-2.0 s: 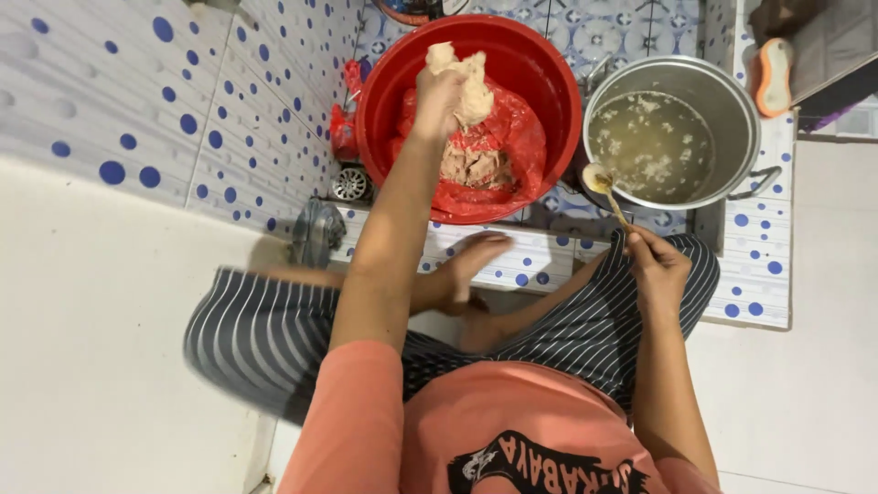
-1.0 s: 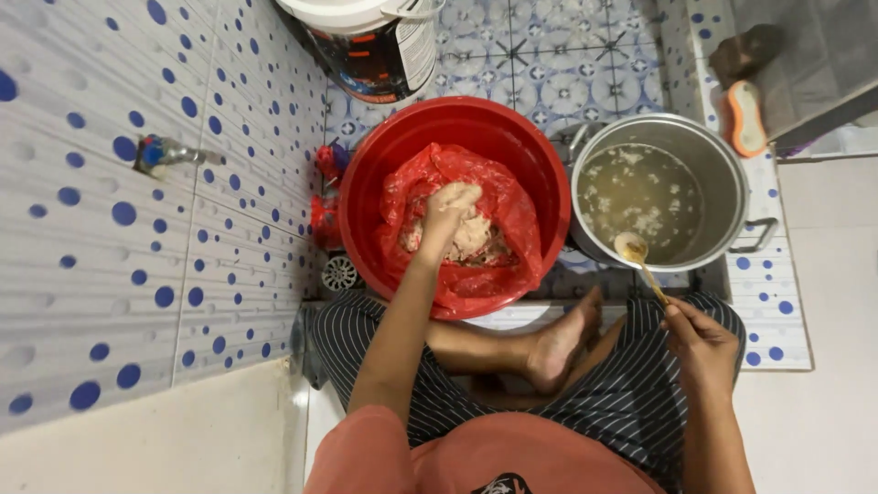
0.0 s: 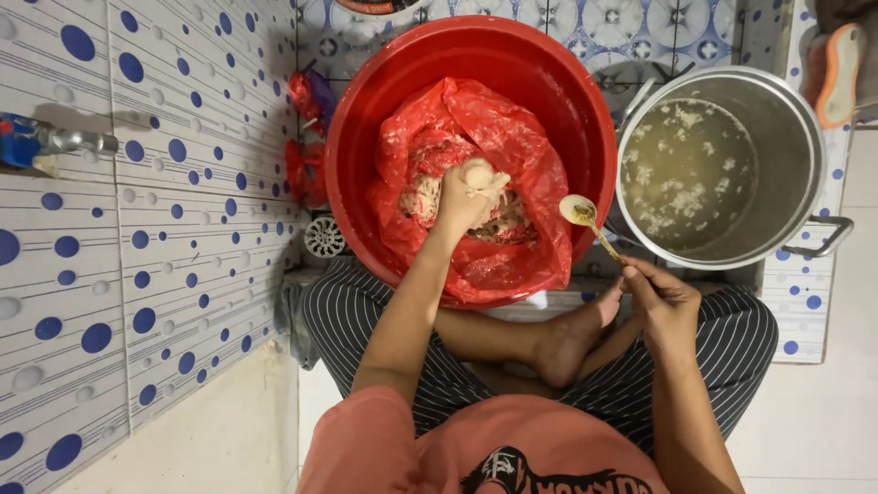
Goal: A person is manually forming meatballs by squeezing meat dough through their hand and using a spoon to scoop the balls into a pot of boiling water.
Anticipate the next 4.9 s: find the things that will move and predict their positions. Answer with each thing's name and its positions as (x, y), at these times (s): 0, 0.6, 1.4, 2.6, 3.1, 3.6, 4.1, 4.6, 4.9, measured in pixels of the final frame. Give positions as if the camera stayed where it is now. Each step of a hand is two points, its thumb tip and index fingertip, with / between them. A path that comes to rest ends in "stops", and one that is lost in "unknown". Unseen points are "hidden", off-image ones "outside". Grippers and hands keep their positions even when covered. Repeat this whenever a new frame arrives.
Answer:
gold spoon: (594, 228) (562, 204) (555, 218) (702, 194) (704, 192) (705, 195) (723, 200) stops
pale meat dough: (469, 195) (472, 204) (460, 205) (461, 195) (477, 193) (466, 203) (489, 217) (508, 219) (503, 220)
raw meatball: (477, 174) (491, 195) (532, 197) hidden hidden hidden hidden hidden hidden
left hand: (508, 188)/(494, 183) (525, 212)/(512, 195) (477, 213)/(479, 202) (462, 216)/(482, 192) (463, 202)/(454, 167) (458, 192)/(440, 168) (471, 170)/(481, 173) (532, 202)/(512, 201) (507, 181)/(506, 208)
right hand: (627, 269)/(626, 256) (598, 252)/(593, 238) (594, 248)/(590, 237) (724, 236)/(724, 225) (721, 234)/(721, 224) (721, 237)/(719, 228) (733, 242)/(731, 231) stops

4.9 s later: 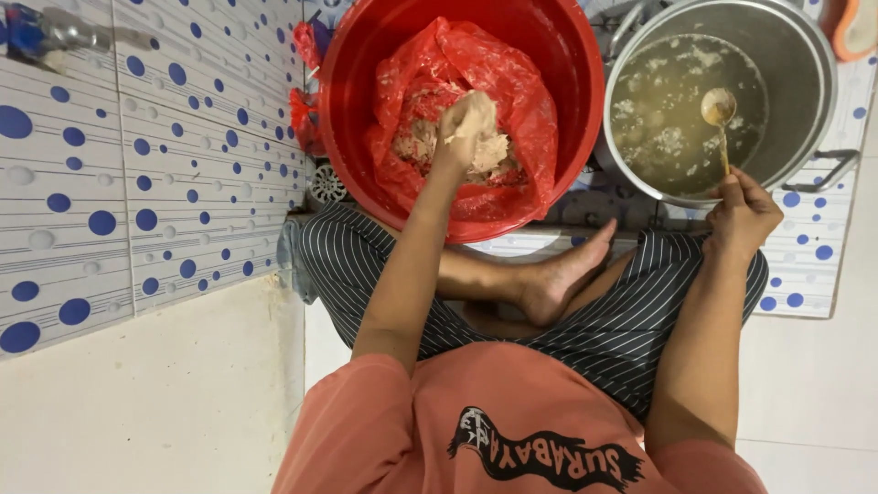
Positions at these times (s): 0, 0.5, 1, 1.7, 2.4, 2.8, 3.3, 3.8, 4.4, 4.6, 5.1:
gold spoon: (722, 129) (714, 123) (685, 109) (516, 105) (548, 135) (667, 117) (683, 137) (713, 117) (722, 130) stops
pale meat dough: (477, 140) (458, 132) (452, 131) (445, 132) (445, 143) (458, 142) (459, 137) (457, 142) (465, 131) (475, 135) (477, 123)
raw meatball: hidden (471, 110) (474, 110) (477, 119) (523, 116) hidden hidden hidden hidden hidden hidden
left hand: (480, 98)/(480, 128) (502, 117)/(488, 117) (507, 116)/(487, 122) (513, 130)/(502, 118) (493, 158)/(493, 143) (463, 162)/(479, 148) (466, 153)/(492, 139) (453, 152)/(459, 138) (472, 104)/(464, 91) (488, 117)/(467, 115) (502, 107)/(496, 102)
right hand: (727, 177)/(728, 164) (722, 172)/(720, 160) (700, 159)/(699, 149) (582, 144)/(564, 135) (591, 166)/(583, 160) (695, 143)/(689, 132) (709, 161)/(703, 164) (739, 160)/(738, 146) (732, 178)/(730, 167) stops

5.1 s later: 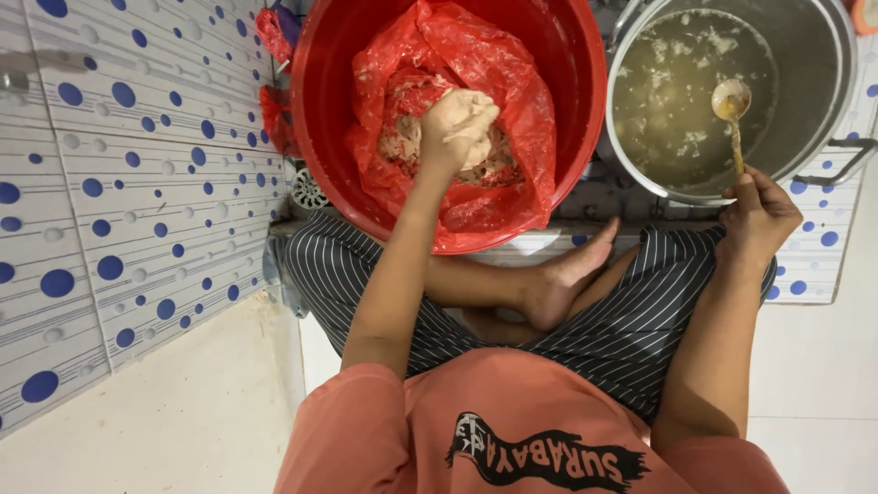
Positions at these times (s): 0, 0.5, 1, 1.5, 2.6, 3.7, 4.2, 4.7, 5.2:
gold spoon: (734, 123) (732, 121) (730, 122) (727, 117) (498, 126) (645, 91) (511, 159) (504, 139) (565, 116)
pale meat dough: (466, 130) (468, 132) (459, 134) (462, 131) (423, 143) (442, 138) (435, 139) (454, 143) (459, 137)
left hand: (493, 112)/(486, 106) (487, 96)/(488, 125) (503, 121)/(478, 131) (498, 131)/(493, 111) (502, 127)/(499, 119) (502, 130)/(480, 141) (490, 142)/(486, 117) (454, 80)/(492, 125) (471, 104)/(482, 110)
right hand: (744, 176)/(742, 163) (742, 173)/(741, 163) (741, 172)/(739, 162) (740, 174)/(736, 161) (551, 164)/(538, 157) (674, 150)/(668, 126) (543, 202)/(536, 189) (547, 178)/(541, 162) (608, 163)/(597, 148)

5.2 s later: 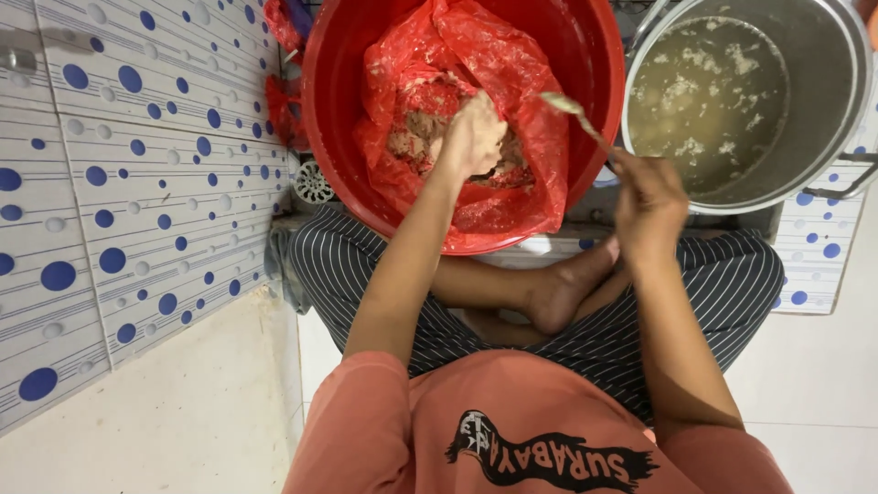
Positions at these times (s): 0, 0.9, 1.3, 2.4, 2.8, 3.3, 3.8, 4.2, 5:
gold spoon: (582, 119) (725, 147) (794, 152) (785, 160) (782, 159) (773, 153) (710, 141) (647, 144) (553, 130)
pale meat dough: (469, 137) (454, 146) (458, 153) (479, 173) (487, 169) (469, 150) (456, 131) (447, 135) (442, 138)
left hand: (483, 103)/(494, 110) (474, 170)/(483, 146) (434, 124)/(440, 118) (497, 135)/(488, 132) (523, 134)/(506, 150) (509, 132)/(494, 130) (510, 126)/(503, 110) (495, 125)/(483, 134) (510, 145)/(502, 118)
right hand: (623, 169)/(614, 153) (738, 203)/(741, 189) (775, 211)/(777, 195) (773, 218)/(776, 204) (771, 218)/(774, 204) (763, 211)/(766, 196) (711, 206)/(713, 190) (666, 207)/(669, 191) (603, 185)/(597, 169)

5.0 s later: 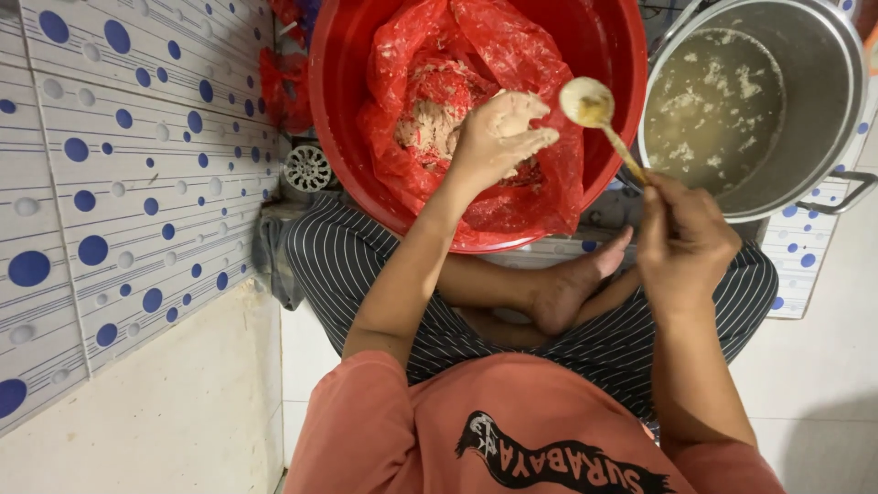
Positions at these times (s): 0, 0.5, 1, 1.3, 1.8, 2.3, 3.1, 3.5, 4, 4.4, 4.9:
gold spoon: (606, 129) (548, 118) (599, 137) (698, 132) (596, 146) (549, 164) (686, 123) (672, 121) (674, 122) (662, 125) (547, 127)
pale meat dough: (477, 129) (468, 134) (460, 131) (469, 129) (500, 137) (484, 121) (479, 130) (472, 135) (477, 129) (474, 133) (471, 137)
raw meatball: hidden (506, 122) (577, 110) (680, 110) hidden hidden hidden hidden hidden hidden hidden
left hand: (551, 141)/(544, 112) (554, 134)/(530, 142) (508, 139)/(509, 134) (490, 140)/(490, 142) (543, 140)/(523, 127) (537, 136)/(532, 133) (508, 114)/(512, 132) (524, 135)/(511, 138) (530, 138)/(524, 119) (529, 128)/(512, 130) (536, 149)/(515, 135)
right hand: (656, 190)/(653, 172) (603, 171)/(596, 159) (640, 182)/(634, 177) (723, 162)/(722, 154) (632, 185)/(632, 175) (581, 180)/(575, 173) (665, 192)/(667, 194) (658, 190)/(660, 190) (662, 189)/(661, 189) (667, 188)/(669, 187) (588, 173)/(589, 166)

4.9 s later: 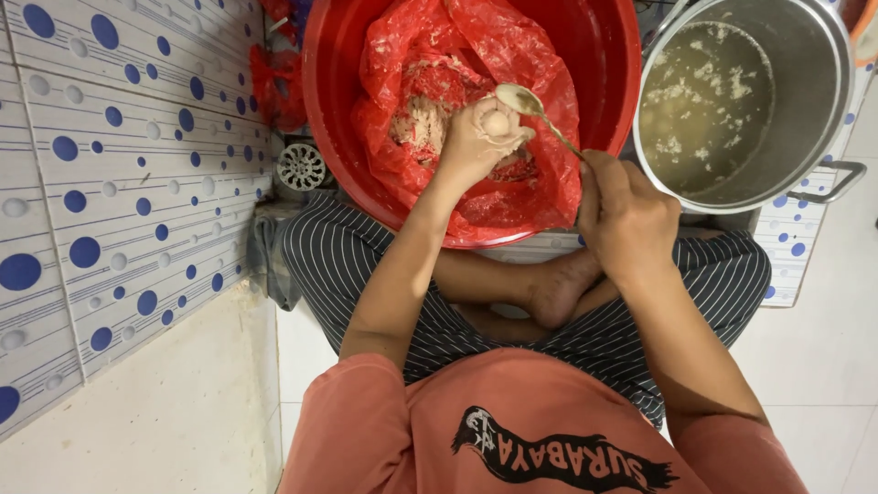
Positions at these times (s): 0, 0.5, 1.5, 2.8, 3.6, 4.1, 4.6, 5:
gold spoon: (543, 118) (527, 152) (686, 142) (767, 161) (785, 158) (780, 160) (779, 160) (772, 137)
pale meat dough: (466, 130) (441, 131) (468, 132) (476, 118) (488, 140) (480, 132) (476, 129) (478, 124)
left hand: (531, 142)/(511, 128) (497, 142)/(497, 130) (456, 150)/(460, 131) (486, 102)/(487, 81) (521, 135)/(516, 121) (513, 114)/(508, 133) (528, 131)/(510, 131) (524, 130)/(521, 116)
right hand: (585, 163)/(585, 156) (563, 184)/(559, 185) (717, 164)/(706, 162) (762, 212)/(761, 212) (767, 206)/(764, 206) (764, 204)/(757, 208) (762, 205)/(757, 204) (758, 195)/(752, 191)

